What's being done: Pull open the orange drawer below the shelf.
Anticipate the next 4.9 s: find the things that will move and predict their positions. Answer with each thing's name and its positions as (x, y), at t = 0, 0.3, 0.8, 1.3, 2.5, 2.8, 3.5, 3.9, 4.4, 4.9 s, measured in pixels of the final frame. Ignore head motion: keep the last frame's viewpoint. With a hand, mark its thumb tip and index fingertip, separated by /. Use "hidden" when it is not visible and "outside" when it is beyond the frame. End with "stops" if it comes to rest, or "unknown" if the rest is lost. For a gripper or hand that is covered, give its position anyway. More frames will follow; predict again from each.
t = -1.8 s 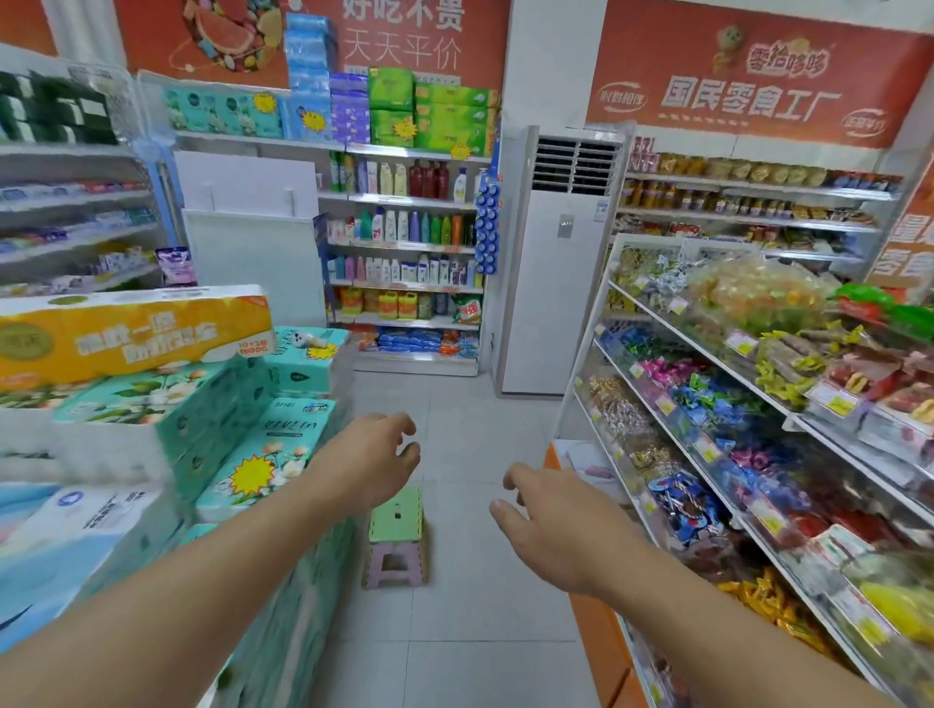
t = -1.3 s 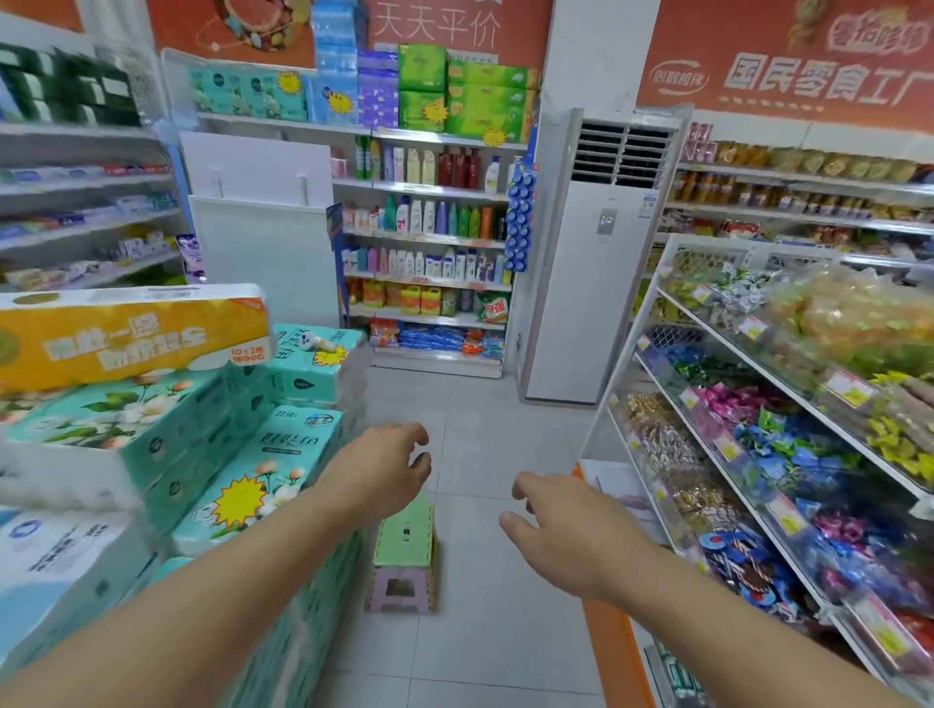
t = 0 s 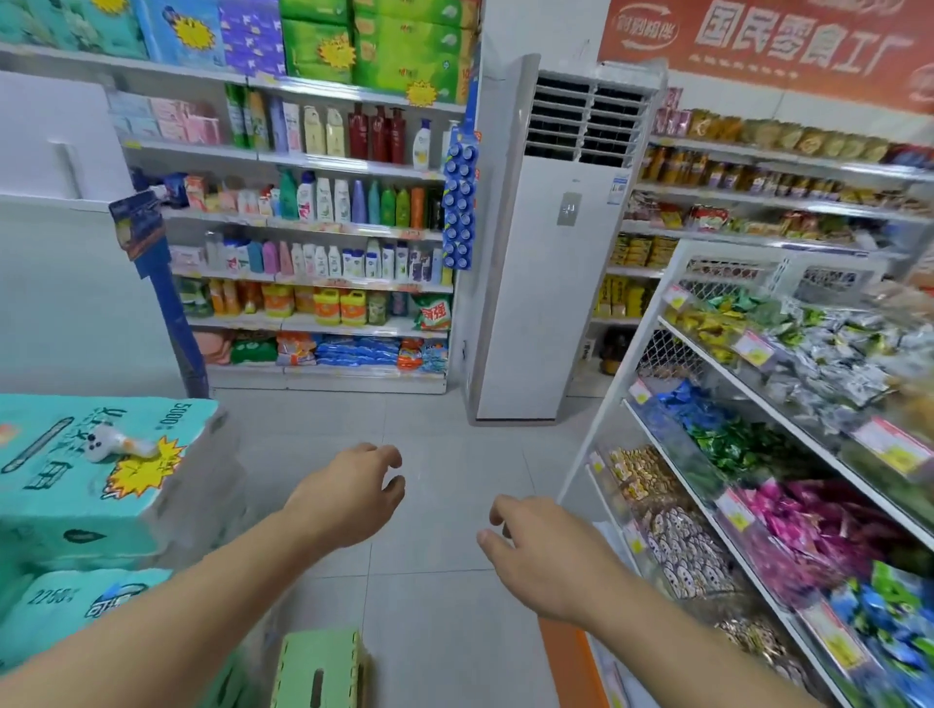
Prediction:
orange drawer: (569, 664) (569, 664) (569, 664) (569, 664) (569, 664) (569, 664) (569, 664) (572, 658) (541, 658) (526, 660)
left hand: (402, 471)/(398, 459) (492, 436)/(490, 427) (604, 426)/(602, 423) (659, 494)/(662, 498) (554, 642)/(563, 644) (533, 623)/(537, 626) (572, 647)/(577, 629) (573, 645)/(579, 636) (527, 659)/(534, 651) (513, 660)/(535, 650)
right hand: (483, 526)/(499, 526) (550, 482)/(563, 491) (651, 456)/(659, 477) (669, 509)/(674, 524) (551, 660)/(556, 676) (526, 639)/(525, 654) (587, 684)/(593, 692) (590, 694)/outside (538, 691)/(550, 697) (519, 692)/(541, 696)

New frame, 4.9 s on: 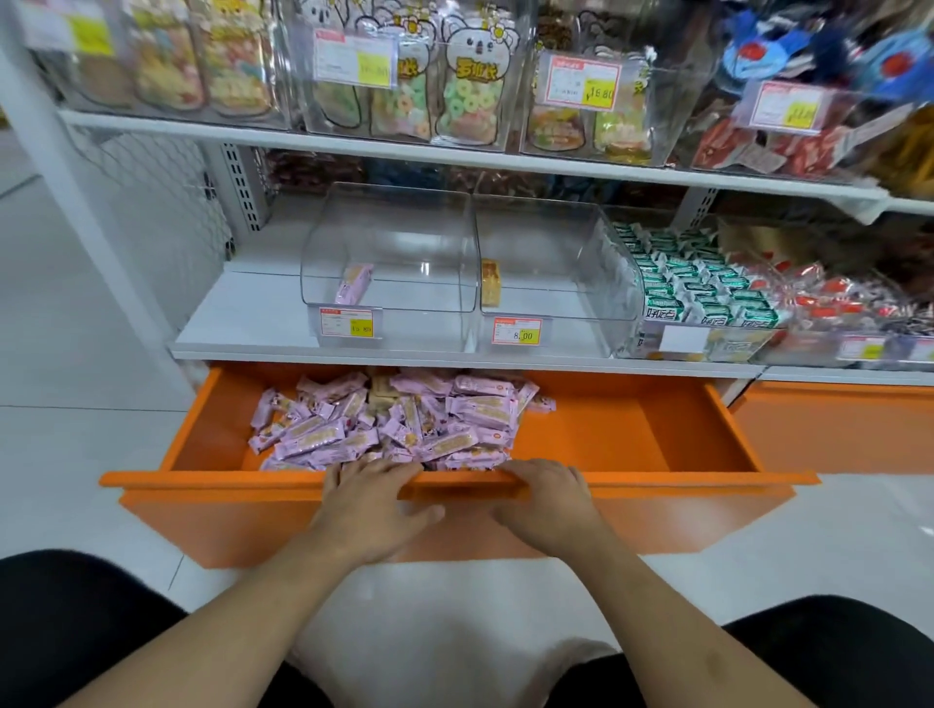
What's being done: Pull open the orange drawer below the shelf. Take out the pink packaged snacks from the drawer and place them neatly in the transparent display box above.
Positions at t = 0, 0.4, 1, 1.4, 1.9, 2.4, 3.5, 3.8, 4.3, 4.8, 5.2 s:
orange drawer: (464, 467) (465, 492) (458, 446) stops
pink snack packet: hidden hidden hidden hidden (431, 405) (438, 323) (398, 241) (384, 220) (347, 216) (332, 254) (334, 254)
pink snack packet: hidden hidden hidden hidden (480, 434) (501, 336) (447, 311) (445, 288) (402, 244) (382, 280) (381, 282)
left hand: (444, 503)/(422, 457) (451, 531)/(419, 533) (452, 466)/(442, 431) (421, 431)/(442, 393) (409, 438)/(418, 408) (456, 377)/(433, 353) (418, 330)/(416, 300) (420, 315)/(410, 285) (335, 276)/(314, 229) (335, 282)/(291, 217) (337, 281)/(292, 217)
right hand: (494, 505)/(496, 464) (487, 537)/(502, 519) (492, 464)/(498, 412) (479, 457)/(488, 417) (487, 444)/(489, 435) (492, 363)/(521, 345) (436, 337)/(460, 282) (428, 292)/(450, 277) (380, 247)/(400, 236) (370, 278)/(387, 275) (364, 297)/(368, 263)

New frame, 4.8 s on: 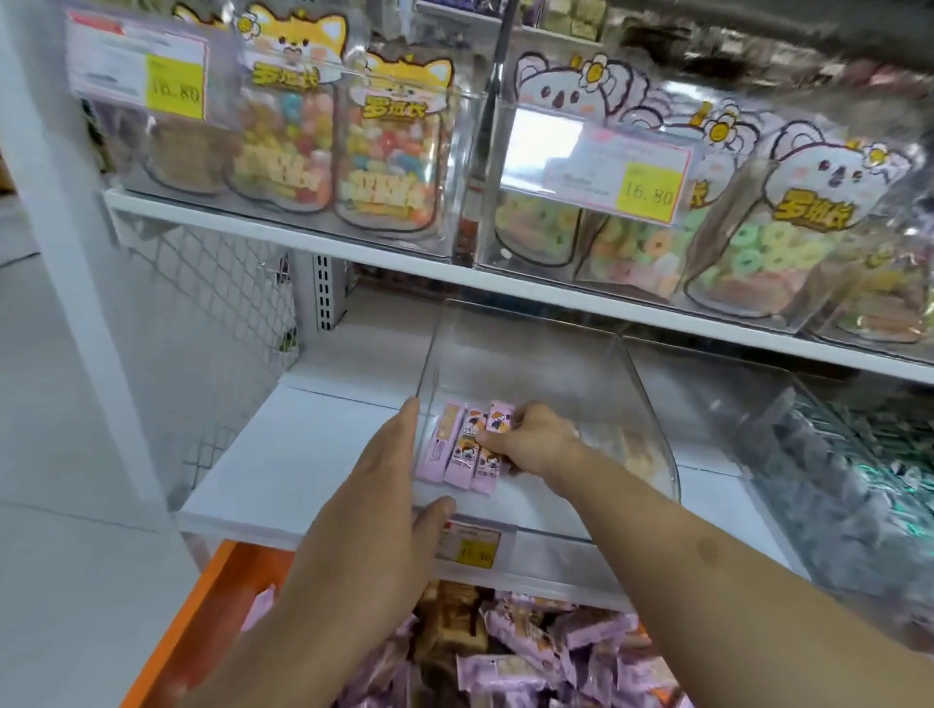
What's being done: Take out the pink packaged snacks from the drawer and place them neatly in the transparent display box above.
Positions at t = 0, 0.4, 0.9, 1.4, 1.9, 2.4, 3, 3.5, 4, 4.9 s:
pink snack packet: (442, 441) (442, 441) (444, 434) (452, 449) (495, 458) (528, 431) (485, 435) (448, 426) (451, 424) (442, 415)
pink snack packet: (466, 447) (468, 446) (475, 441) (483, 435) (493, 427) (493, 427) (493, 427) (493, 427) (482, 420) (455, 425)
pink snack packet: (493, 444) (491, 446) hidden hidden hidden hidden hidden hidden hidden (480, 418)
left hand: (456, 485)/(409, 375) (461, 487)/(411, 376) (462, 485)/(411, 377) (461, 484)/(404, 375) (449, 476)/(414, 381) (510, 454)/(500, 430) (505, 477)/(481, 424) (451, 474)/(422, 377) (452, 481)/(425, 385) (454, 481)/(422, 383)
right hand: (477, 437)/(501, 437) (466, 469)/(473, 412) (418, 473)/(445, 419) (427, 498)/(455, 427) (494, 475)/(490, 428) (569, 456)/(548, 383) (502, 445)/(511, 376) (457, 408)/(449, 376) (454, 461)/(453, 399) (461, 454)/(462, 396)

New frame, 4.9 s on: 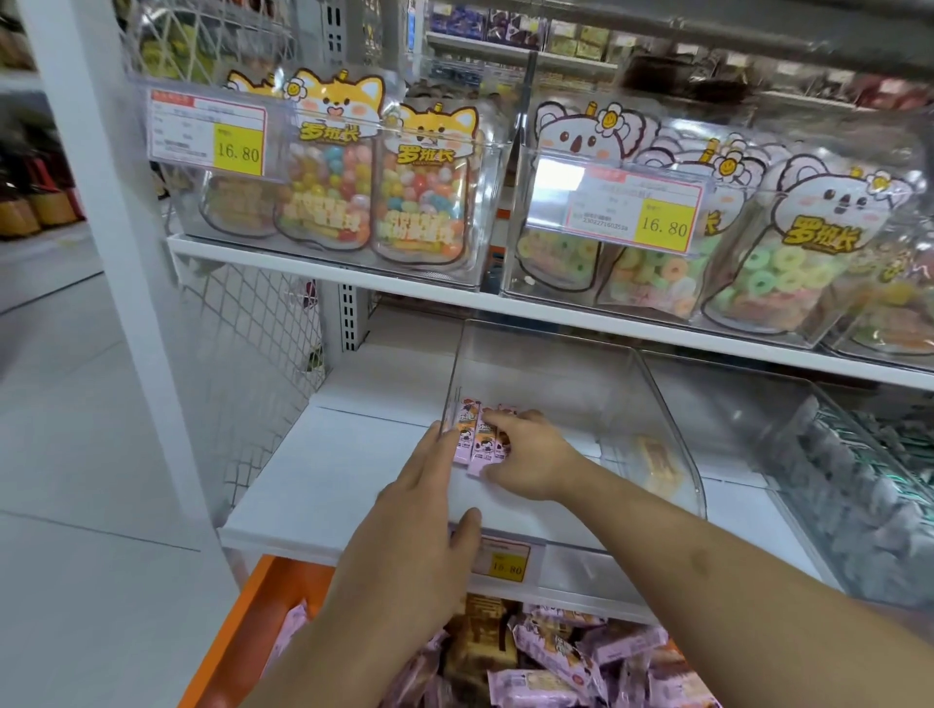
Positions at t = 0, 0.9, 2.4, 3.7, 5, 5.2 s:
pink snack packet: (485, 442) (486, 437) (476, 420) stops
pink snack packet: hidden hidden outside (699, 655) (666, 600) (619, 509)
pink snack packet: hidden hidden outside (800, 701) (760, 646) (695, 543)
left hand: (485, 495)/(453, 402) (483, 498)/(457, 405) outside/(528, 697) (708, 706)/(710, 641) (713, 657)/(678, 574) (661, 549)/(642, 477)
right hand: (487, 470)/(485, 413) (482, 466)/(493, 402) outside (765, 669)/(748, 611) (686, 570)/(694, 537) (678, 491)/(673, 444)

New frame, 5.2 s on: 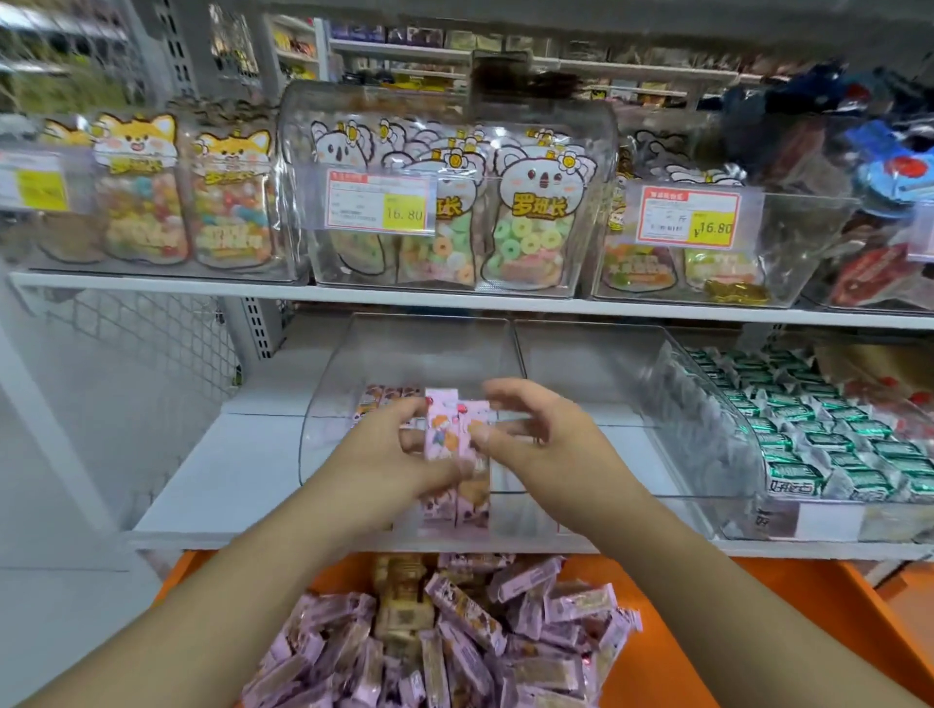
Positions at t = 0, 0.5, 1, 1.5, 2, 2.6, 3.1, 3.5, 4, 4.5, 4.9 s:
pink snack packet: (441, 450) (451, 447) (442, 448) (433, 458) (435, 454) (424, 413) (420, 421) (420, 420) (421, 405) stops
pink snack packet: (473, 461) (479, 448) (475, 458) (475, 458) (468, 441) (445, 416) (443, 416) (444, 415) (443, 407) stops
left hand: (473, 476)/(462, 421) (473, 455)/(464, 412) (446, 456)/(460, 407) (429, 433)/(449, 419) (451, 474)/(476, 417) (442, 448)/(453, 394) (432, 441)/(447, 394) (431, 443)/(436, 388) (472, 497)/(468, 431) outside/(479, 657) outside
right hand: (478, 426)/(480, 390) (532, 454)/(523, 397) (531, 455)/(525, 396) (533, 458)/(525, 397) (536, 460)/(524, 399) (535, 460)/(521, 399) (535, 458)/(523, 398) (536, 460)/(524, 399) (567, 507)/(551, 442) (579, 707)/(565, 629) (562, 699)/(549, 662)

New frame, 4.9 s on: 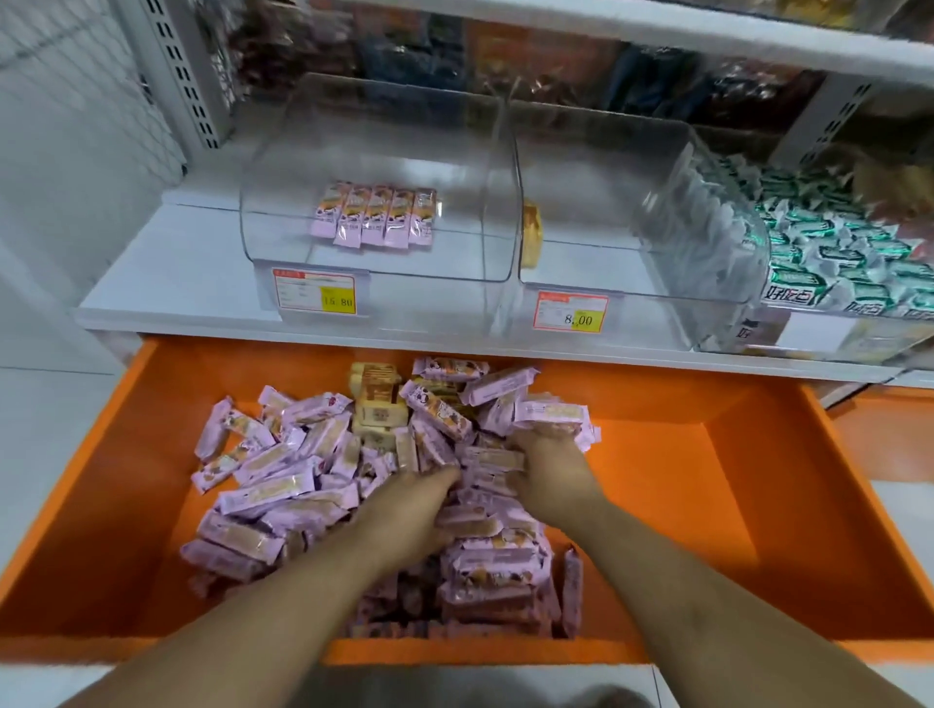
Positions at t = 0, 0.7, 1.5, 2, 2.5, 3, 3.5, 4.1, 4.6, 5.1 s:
pink snack packet: hidden (450, 417) (477, 334) (464, 264) (438, 160) (465, 226) (448, 237) (463, 174) stops
pink snack packet: (493, 460) (518, 437) (509, 360) (503, 321) (464, 203) (476, 276) (473, 274) (477, 267) (466, 233) (468, 220)
left hand: (460, 535)/(455, 484) (426, 405)/(471, 401) (492, 383)/(497, 351) (497, 332)/(495, 280) (454, 204)/(449, 134) (482, 259)/(481, 202) (448, 287)/(457, 225) (486, 282)/(484, 235) (468, 222)/(470, 194) (461, 244)/(473, 198)
right hand: (520, 479)/(512, 453) (548, 371)/(608, 419) (508, 272)/(510, 311) (473, 266)/(478, 235) (542, 202)/(549, 147) (512, 236)/(512, 165) stops

